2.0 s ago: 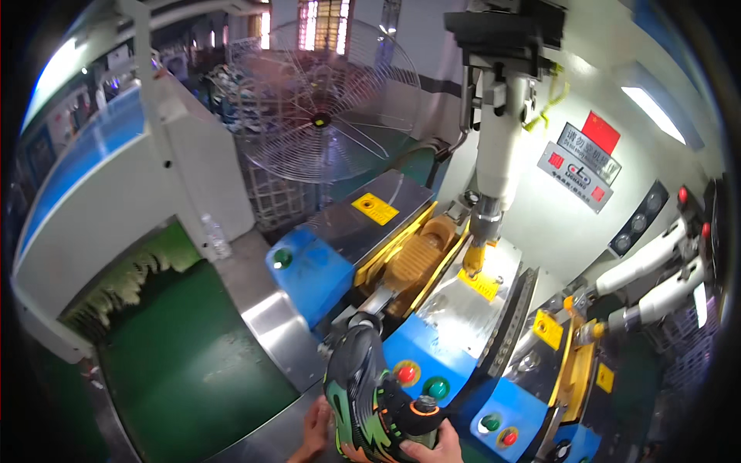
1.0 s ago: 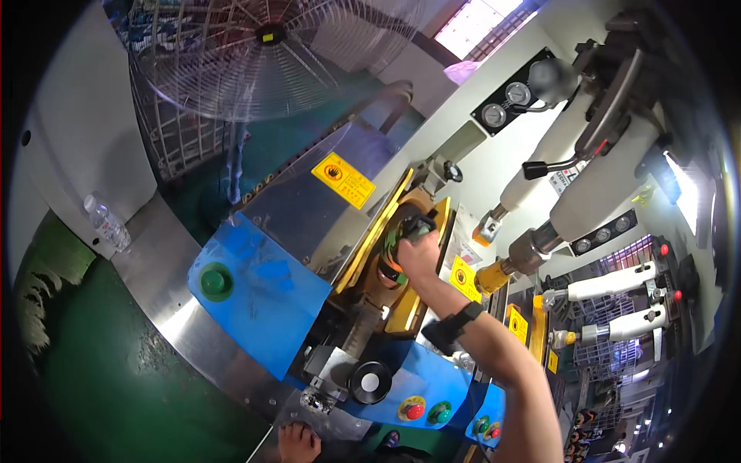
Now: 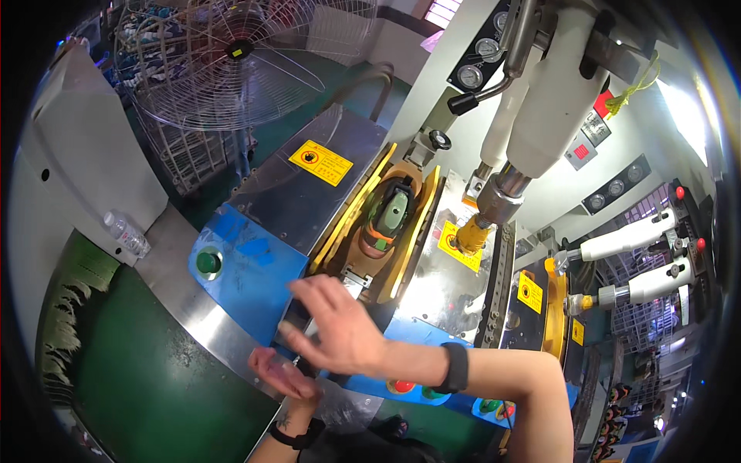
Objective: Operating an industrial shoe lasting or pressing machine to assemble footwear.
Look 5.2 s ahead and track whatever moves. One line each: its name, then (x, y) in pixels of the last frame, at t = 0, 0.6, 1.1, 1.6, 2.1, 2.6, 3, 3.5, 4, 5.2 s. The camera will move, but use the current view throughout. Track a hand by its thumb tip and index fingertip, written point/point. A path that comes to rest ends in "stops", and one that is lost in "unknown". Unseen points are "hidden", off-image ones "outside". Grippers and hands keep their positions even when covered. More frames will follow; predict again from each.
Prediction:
black, green and orange sneaker: hidden hidden hidden hidden hidden hidden hidden hidden outside (476, 462)
left hand: (288, 364)/(270, 348) (286, 352)/(276, 335) (244, 405)/(232, 393) (282, 457)/(266, 441) outside (169, 462)/(153, 458) (172, 462)/(160, 457) outside outside/(178, 455) (377, 451)/(392, 419)
right hand: (291, 326)/(296, 284) (299, 326)/(304, 290) (392, 397)/(416, 362) outside outside outside (56, 340)/(60, 339) (83, 382)/(76, 372) outside outside/(452, 444)

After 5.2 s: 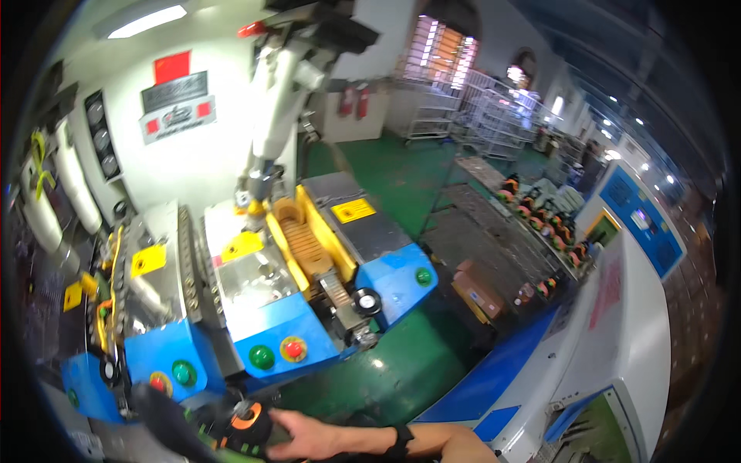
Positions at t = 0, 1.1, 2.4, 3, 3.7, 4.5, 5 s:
black, green and orange sneaker: (214, 427) (300, 228) (309, 228) stops
left hand: (215, 454)/(207, 423) (304, 451)/(284, 446) (268, 446)/(263, 436) outside outside outside outside
right hand: (270, 453)/(251, 419) (308, 218)/(311, 214) (229, 372)/(221, 344) outside outside outside (351, 425)/(350, 423)

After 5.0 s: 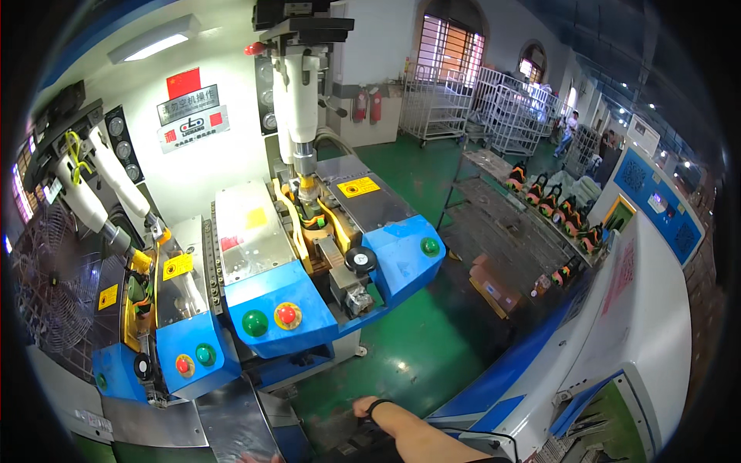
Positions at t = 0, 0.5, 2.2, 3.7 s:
right hand: (360, 417)/(360, 415) (367, 436)/(368, 437) (505, 270)/(488, 267) (371, 413)/(376, 413)

